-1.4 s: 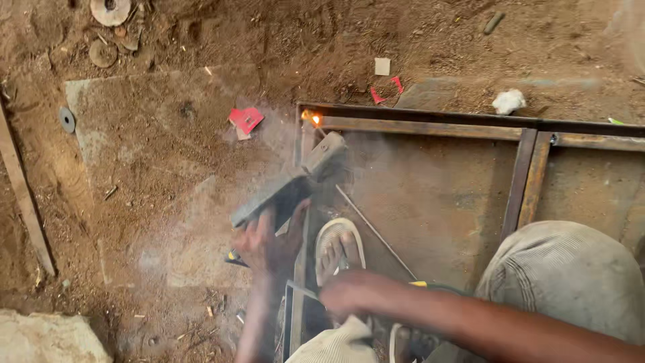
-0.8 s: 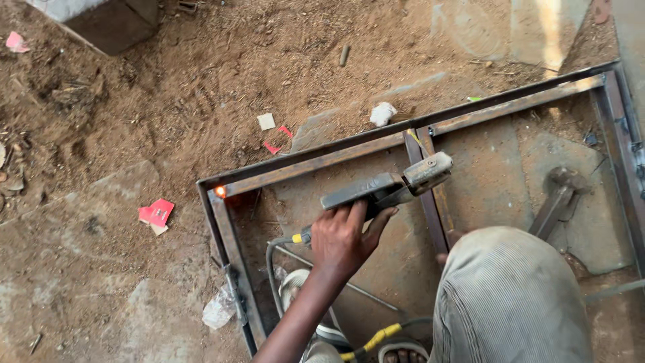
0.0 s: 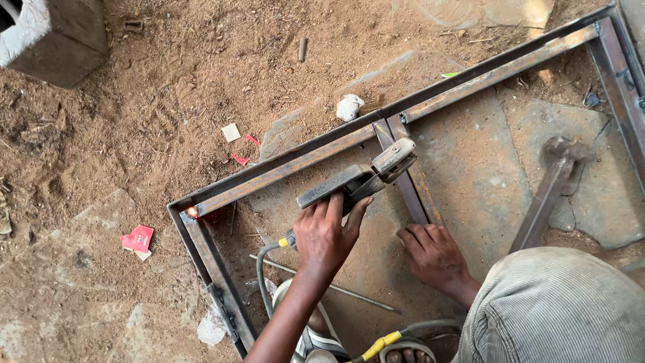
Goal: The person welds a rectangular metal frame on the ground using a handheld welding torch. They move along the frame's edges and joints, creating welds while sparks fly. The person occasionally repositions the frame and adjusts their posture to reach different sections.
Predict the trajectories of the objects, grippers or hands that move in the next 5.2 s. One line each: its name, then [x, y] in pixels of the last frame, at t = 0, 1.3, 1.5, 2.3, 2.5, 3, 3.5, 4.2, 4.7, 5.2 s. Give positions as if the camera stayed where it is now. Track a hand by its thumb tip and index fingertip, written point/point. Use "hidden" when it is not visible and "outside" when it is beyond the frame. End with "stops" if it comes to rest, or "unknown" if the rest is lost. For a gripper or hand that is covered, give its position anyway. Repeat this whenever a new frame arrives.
welding electrode holder with cable: [353, 189] [328, 151] [330, 150] [320, 150] [321, 149] [319, 150] [320, 151] [344, 156] [343, 143] [334, 150]
left hand: [366, 200]/[339, 194] [340, 164]/[316, 157] [341, 163]/[318, 158] [335, 164]/[311, 156] [334, 164]/[310, 157] [333, 166]/[311, 160] [335, 166]/[311, 158] [353, 171]/[331, 162] [357, 157]/[334, 153] [348, 166]/[326, 160]
right hand: [401, 243]/[395, 226] [372, 211]/[371, 196] [373, 209]/[370, 195] [360, 203]/[358, 189] [362, 203]/[359, 190] [365, 208]/[363, 195] [361, 203]/[361, 191] [369, 219]/[363, 203] [357, 221]/[348, 203] [341, 221]/[332, 204]

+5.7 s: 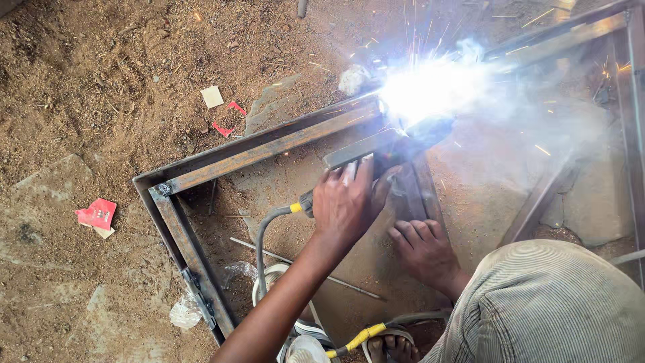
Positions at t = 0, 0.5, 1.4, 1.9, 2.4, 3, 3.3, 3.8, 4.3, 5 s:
welding electrode holder with cable: [381, 151] [382, 148] [381, 153] [385, 152] [382, 153] [381, 152] [385, 150] [378, 155] [373, 164] [366, 170]
left hand: [390, 176]/[374, 159] [398, 166]/[374, 158] [393, 172]/[371, 163] [398, 170]/[376, 163] [396, 172]/[370, 174] [391, 174]/[370, 168] [399, 172]/[371, 174] [392, 174]/[367, 173] [388, 182]/[365, 179] [382, 187]/[359, 185]
right hand: [384, 234]/[377, 213] [383, 225]/[377, 205] [392, 238]/[382, 218] [396, 240]/[388, 221] [392, 240]/[387, 223] [391, 240]/[386, 222] [386, 238]/[380, 221] [380, 242]/[374, 224] [380, 249]/[375, 233] [370, 250]/[366, 230]

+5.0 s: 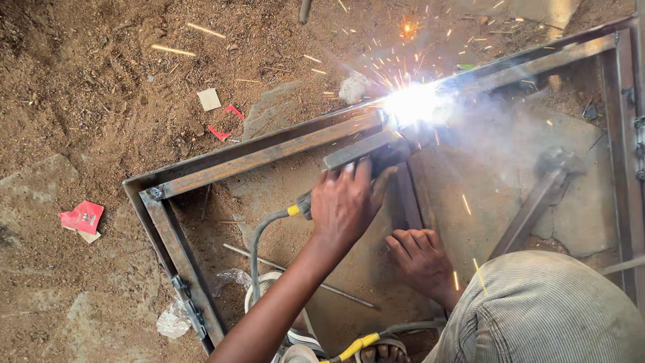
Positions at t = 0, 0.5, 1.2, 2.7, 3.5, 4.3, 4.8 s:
welding electrode holder with cable: [375, 153] [379, 151] [194, 144] [65, 190] [47, 263] [106, 236] [399, 193]
long welding rod: [301, 276] [301, 276] [301, 276] [642, 251] hidden hidden [510, 172]
left hand: [393, 173]/[366, 171] [396, 170]/[368, 174] [209, 183]/[193, 199] [116, 256]/outside [105, 295]/[9, 296] [149, 269]/[59, 248] [381, 194]/[412, 156]
right hand: [378, 244]/[374, 222] [390, 246]/[384, 227] [323, 301]/[327, 278] [620, 227]/[607, 209] [308, 162]/[282, 168] [353, 99]/[328, 79] [439, 19]/[433, 14]

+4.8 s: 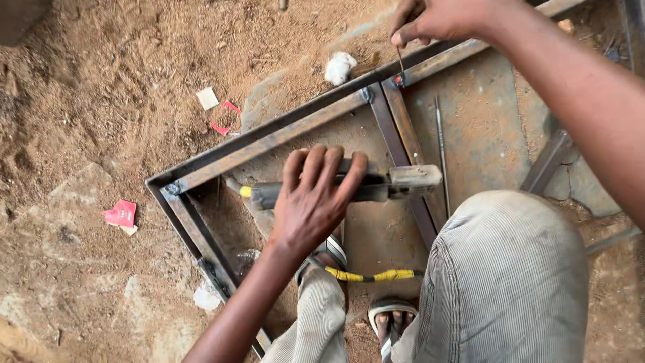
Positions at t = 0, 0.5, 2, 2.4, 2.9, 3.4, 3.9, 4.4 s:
welding electrode holder with cable: [348, 186] [355, 152] [355, 98] [346, 116] [352, 92] [371, 99] [372, 101] [375, 105]
short metal rod piece: [400, 63] [404, 64] [424, 106] [434, 108] [428, 100] [432, 101] [437, 103] [439, 107]
left hand: [336, 187]/[354, 156] [351, 146]/[373, 113] [349, 128]/[324, 89] [370, 143]/[330, 120] [376, 123]/[326, 81] [374, 135]/[341, 83] [370, 137]/[340, 80] [373, 135]/[349, 75]
right hand: [348, 54]/[351, 44] [353, 59]/[349, 41] [409, 91]/[413, 84] [424, 87]/[434, 70] [425, 83]/[429, 59] [428, 80]/[435, 53] [430, 81]/[438, 54] [435, 78]/[461, 66]

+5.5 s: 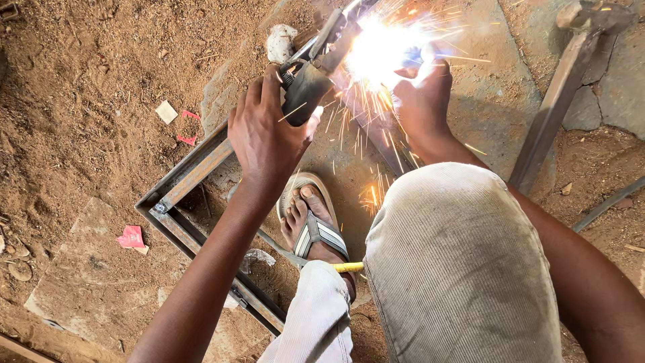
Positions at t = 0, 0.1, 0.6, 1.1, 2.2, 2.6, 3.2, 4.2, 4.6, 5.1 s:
welding electrode holder with cable: [312, 79] [312, 79] [308, 78] [306, 82] [314, 80] [318, 78] [310, 78] [245, 105] [258, 113] [249, 123]
long welding rod: [428, 101] [428, 101] [428, 101] [428, 101] [428, 101] [428, 101] [428, 101] [428, 101] [438, 93] [459, 125]
left hand: [329, 86]/[278, 10] [327, 91]/[278, 17] [323, 87]/[274, 36] [316, 112]/[269, 63] [313, 115]/[277, 69] [312, 114]/[280, 71] [308, 110]/[272, 65] [264, 138]/[211, 110] [273, 149]/[220, 115] [265, 162]/[214, 129]
right hand: [377, 48]/[403, 5] [370, 41]/[396, 8] [354, 33]/[386, 16] [497, 91]/[506, 125] [474, 112]/[504, 106] [465, 123]/[492, 111] [490, 112]/[501, 107] [419, 99]/[433, 101] [426, 101]/[435, 96] [434, 110]/[431, 104]

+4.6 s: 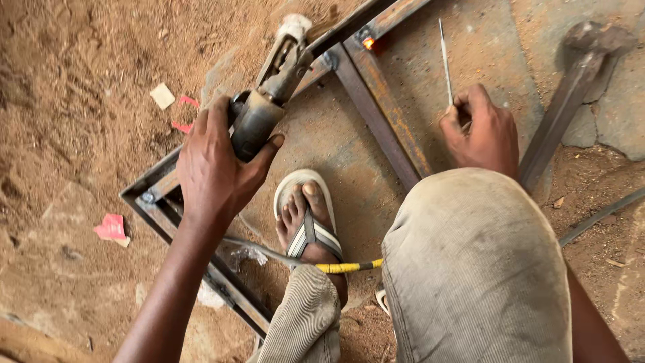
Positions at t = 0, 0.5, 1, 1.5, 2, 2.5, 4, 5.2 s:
welding electrode holder with cable: [265, 103] [254, 113] [255, 114] [248, 116] [238, 124] [254, 128] [245, 126] [254, 120]
long welding rod: [450, 96] [468, 130] [488, 141] [457, 114] [512, 85] [455, 105] [437, 106] [435, 99]
left hand: [278, 141]/[224, 101] [267, 154]/[216, 116] [269, 156]/[217, 114] [265, 155]/[208, 115] [256, 164]/[199, 128] [267, 169]/[209, 124] [264, 160]/[208, 126] [273, 159]/[215, 120]
right hand: [436, 103]/[444, 100] [442, 113]/[439, 107] [442, 110]/[440, 101] [438, 108]/[429, 105] [490, 95]/[481, 84] [456, 97]/[441, 91] [436, 97]/[428, 104] [446, 78]/[441, 80]

